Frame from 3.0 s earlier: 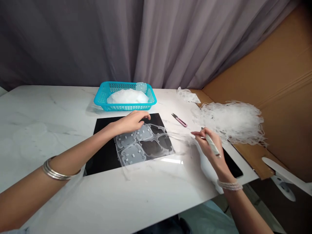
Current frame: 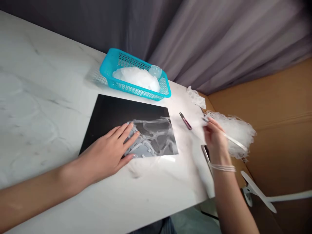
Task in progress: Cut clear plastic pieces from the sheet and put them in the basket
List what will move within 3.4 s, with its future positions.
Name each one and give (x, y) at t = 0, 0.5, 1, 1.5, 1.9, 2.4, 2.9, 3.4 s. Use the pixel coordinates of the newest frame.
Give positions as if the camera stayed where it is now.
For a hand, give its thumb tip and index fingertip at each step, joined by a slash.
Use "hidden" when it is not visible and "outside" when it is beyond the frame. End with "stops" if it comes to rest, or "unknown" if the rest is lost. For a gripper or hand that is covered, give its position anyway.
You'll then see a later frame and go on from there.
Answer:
white-handled craft knife: (227, 136) (222, 146) (231, 158) (246, 177) (225, 169) (229, 171) (218, 180) (211, 168)
clear molded plastic sheet: (147, 138) (145, 139) (141, 141) (136, 128) stops
clear square plastic piece: hidden (183, 134) (189, 140) (157, 139) (159, 143) (162, 144) (146, 152) (150, 157)
right hand: (208, 120)/(206, 122) (203, 130)/(196, 127) (215, 137)/(204, 131) (233, 136)/(210, 152) (181, 139)/(199, 153) (183, 139)/(202, 150) (174, 145)/(192, 160) (167, 144)/(185, 152)

